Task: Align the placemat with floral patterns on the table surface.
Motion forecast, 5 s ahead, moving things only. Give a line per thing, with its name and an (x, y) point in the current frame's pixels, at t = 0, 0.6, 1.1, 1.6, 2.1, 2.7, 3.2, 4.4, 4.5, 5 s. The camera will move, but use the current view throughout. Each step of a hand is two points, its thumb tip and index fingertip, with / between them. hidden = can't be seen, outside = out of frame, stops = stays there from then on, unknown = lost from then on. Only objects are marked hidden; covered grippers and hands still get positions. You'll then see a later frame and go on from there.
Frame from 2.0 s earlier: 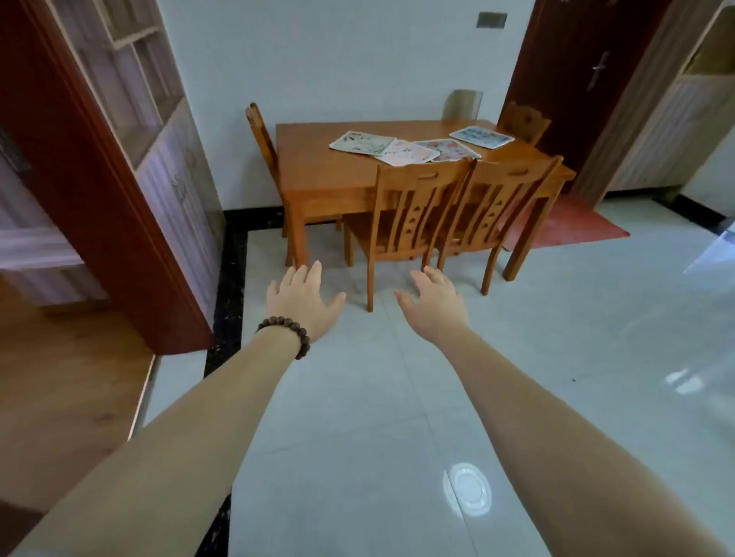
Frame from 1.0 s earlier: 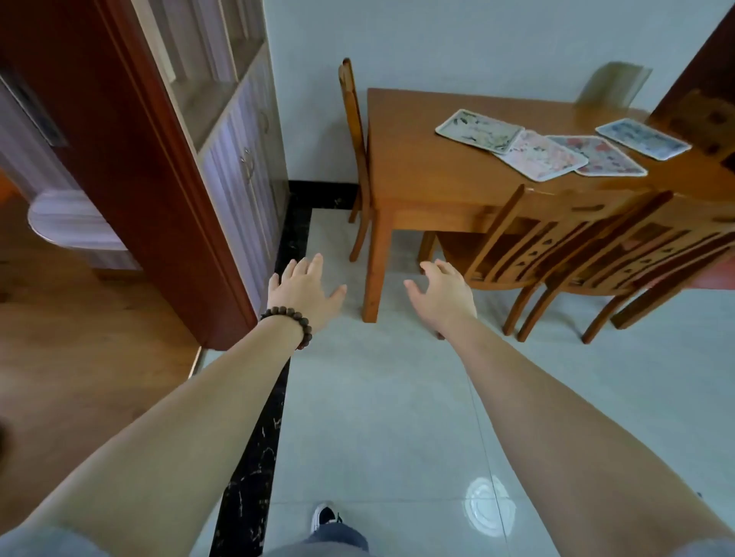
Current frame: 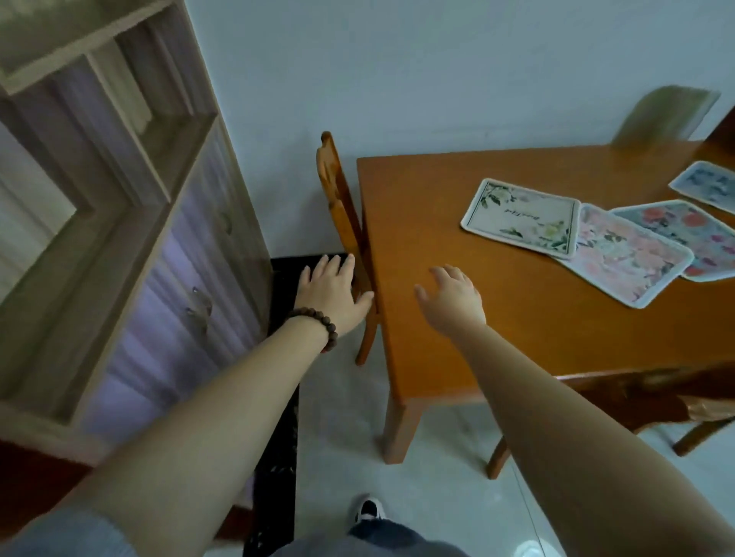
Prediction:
white floral placemat with 'Beautiful' lettering: (521, 216) (521, 216) (521, 216) (521, 216) (521, 216) (521, 216) (465, 214) (428, 211) (427, 209) (422, 198)
left hand: (371, 287)/(348, 250) (432, 207)/(426, 182) (442, 183)/(449, 166) (449, 180)/(460, 165) (480, 181)/(489, 167) (491, 198)/(497, 183) (440, 197)/(445, 182) (414, 199)/(431, 188) (410, 198)/(428, 187) (374, 195)/(395, 188)
right hand: (416, 281)/(432, 265) (468, 224)/(488, 218) (469, 200)/(490, 203) (474, 201)/(495, 206) (511, 220)/(535, 224) (537, 237)/(565, 245) (489, 234)/(516, 240) (410, 228)/(436, 237) (414, 227)/(440, 236) (436, 212)/(461, 215)

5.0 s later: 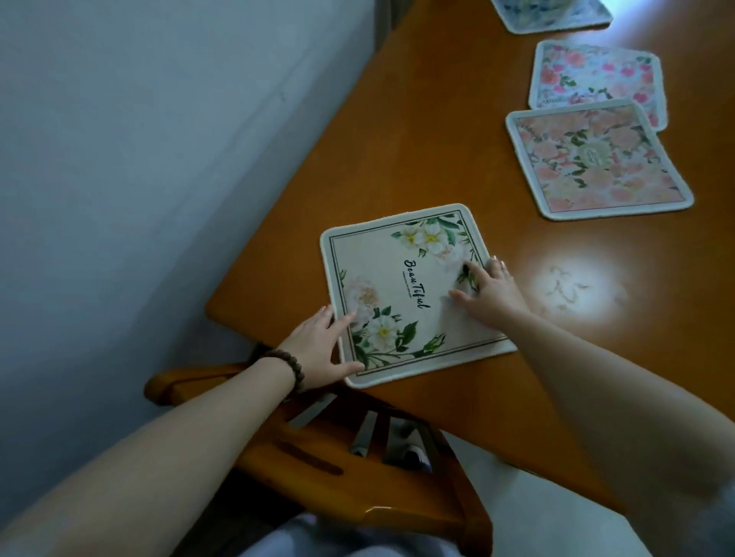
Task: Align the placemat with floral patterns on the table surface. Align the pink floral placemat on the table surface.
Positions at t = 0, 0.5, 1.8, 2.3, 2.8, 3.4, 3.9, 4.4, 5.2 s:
white floral placemat with 'Beautiful' lettering: (413, 289) (408, 290) (391, 299) (384, 299) (381, 303) (376, 299) (374, 299) (383, 294) (383, 294)
left hand: (363, 362)/(353, 307) (347, 318)/(339, 275) (319, 362)/(307, 285) (315, 370)/(311, 293) (310, 366)/(304, 294) (307, 363)/(300, 295) (329, 355)/(315, 294) (457, 351)/(450, 297) (669, 402)/(655, 339)
right hand: (451, 289)/(469, 258) (431, 297)/(463, 269) (429, 312)/(479, 286) (377, 388)/(432, 335) (388, 403)/(425, 339) (383, 398)/(412, 340) (391, 366)/(425, 336) (485, 383)/(522, 358) (724, 421)/outside

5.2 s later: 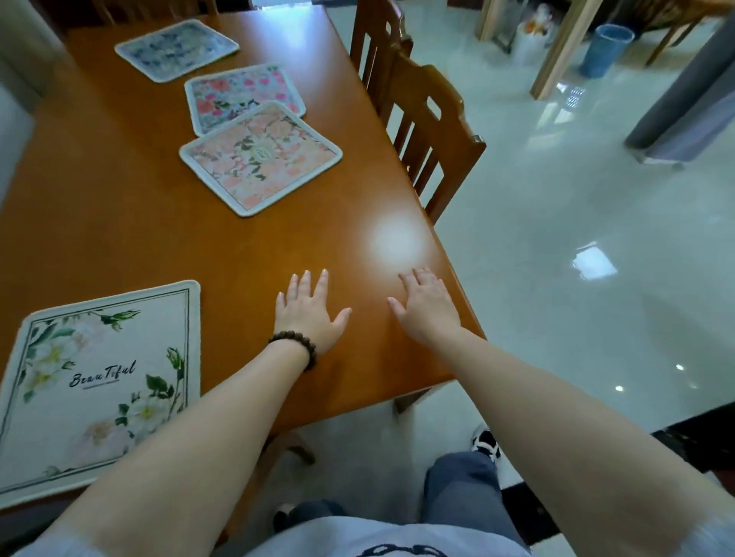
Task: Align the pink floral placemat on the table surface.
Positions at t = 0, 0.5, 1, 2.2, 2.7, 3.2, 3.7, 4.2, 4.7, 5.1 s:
pink floral placemat: (261, 154) (261, 154) (261, 154) (261, 154) (261, 154) (265, 154) (263, 160) (271, 165) (297, 183) (298, 181)
left hand: (349, 302)/(322, 265) (457, 243)/(417, 218) (453, 172)/(416, 150) (335, 134)/(300, 137) (331, 136)/(301, 147) (313, 158)/(288, 174) (320, 161)/(295, 177) (326, 165)/(302, 183) (366, 175)/(334, 205) (359, 187)/(325, 211)
right hand: (387, 291)/(402, 264) (497, 218)/(494, 194) (495, 133)/(490, 110) (332, 94)/(312, 86) (309, 97)/(289, 97) (275, 116)/(252, 110) (278, 130)/(256, 126) (291, 136)/(266, 129) (327, 149)/(306, 146) (336, 145)/(311, 138)

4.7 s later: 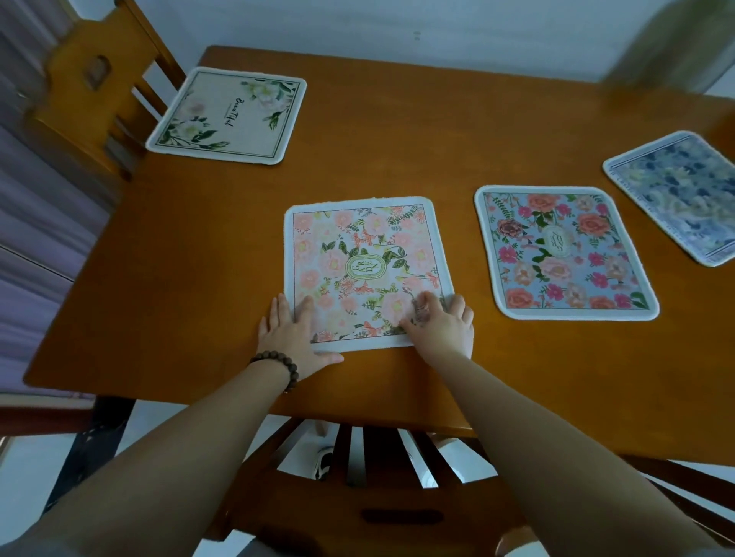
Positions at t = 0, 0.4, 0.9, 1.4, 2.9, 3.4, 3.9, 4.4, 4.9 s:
pink floral placemat: (366, 268) (371, 271) (370, 263) (372, 267) (390, 304) (390, 314) (389, 323) stops
left hand: (344, 354)/(307, 294) (329, 339)/(302, 281) (344, 316)/(300, 289) (361, 328)/(309, 292) (361, 363)/(330, 303) (350, 403)/(330, 317) (338, 428)/(322, 333) (336, 422)/(322, 344) (345, 416)/(322, 341)
right hand: (405, 314)/(426, 293) (414, 332)/(441, 303) (414, 245)/(428, 213) (413, 255)/(427, 220) (427, 325)/(458, 298) (431, 362)/(460, 330) (422, 441)/(455, 354) (414, 422)/(443, 356) (415, 424)/(445, 354)

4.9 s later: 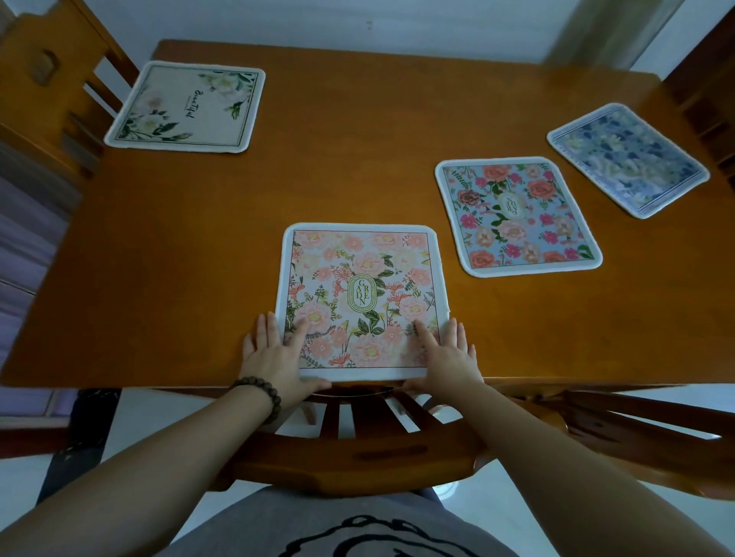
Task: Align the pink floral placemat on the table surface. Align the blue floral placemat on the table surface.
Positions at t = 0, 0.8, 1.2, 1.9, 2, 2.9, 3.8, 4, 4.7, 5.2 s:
light blue placemat with pink roses: (513, 210) (513, 210) (513, 210) (513, 210) (513, 210) (514, 210) (549, 250) (551, 249) (536, 252) (554, 267)
left hand: (332, 380)/(303, 313) (466, 315)/(449, 267) (527, 299)/(503, 256) (579, 298)/(540, 263) (577, 295)/(537, 261) (524, 263)/(492, 228) (578, 325)/(537, 296) (563, 299)/(528, 268) (529, 240)/(501, 202) (548, 311)/(518, 273)
right hand: (398, 380)/(420, 314) (538, 332)/(580, 301) (602, 316)/(634, 284) (653, 302)/(651, 270) (645, 299)/(644, 268) (573, 267)/(584, 237) (620, 312)/(628, 280) (612, 308)/(631, 274) (586, 308)/(615, 294) (615, 262)/(620, 246)

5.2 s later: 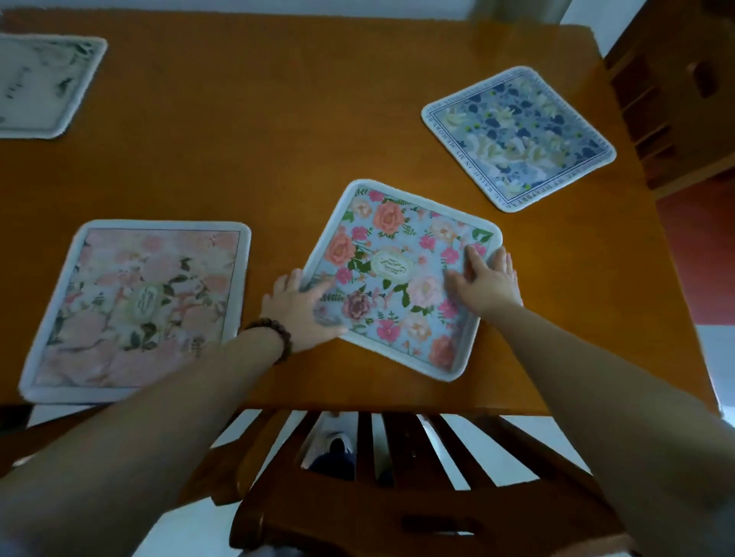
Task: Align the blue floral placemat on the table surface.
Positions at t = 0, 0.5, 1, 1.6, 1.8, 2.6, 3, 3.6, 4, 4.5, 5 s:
light blue placemat with pink roses: (395, 270) (415, 292) (414, 294) (406, 309) (407, 310) (406, 308) (407, 316) (410, 318) (413, 319) (418, 332) (418, 332)
left hand: (347, 327)/(333, 279) (368, 304)/(354, 252) (384, 258)/(374, 218) (338, 345)/(319, 310) (346, 336)/(314, 288) (372, 418)/(344, 323) (371, 413)/(346, 332) (376, 416)/(348, 334) (377, 414)/(347, 333) (424, 394)/(394, 342) (634, 447)/(592, 369)
right hand: (448, 268)/(471, 246) (444, 297)/(487, 269) (443, 333)/(480, 313) (446, 267)/(455, 232) (465, 285)/(496, 254) (430, 407)/(472, 327) (441, 409)/(468, 342) (442, 408)/(476, 340) (443, 409)/(475, 339) (516, 380)/(538, 338) outside

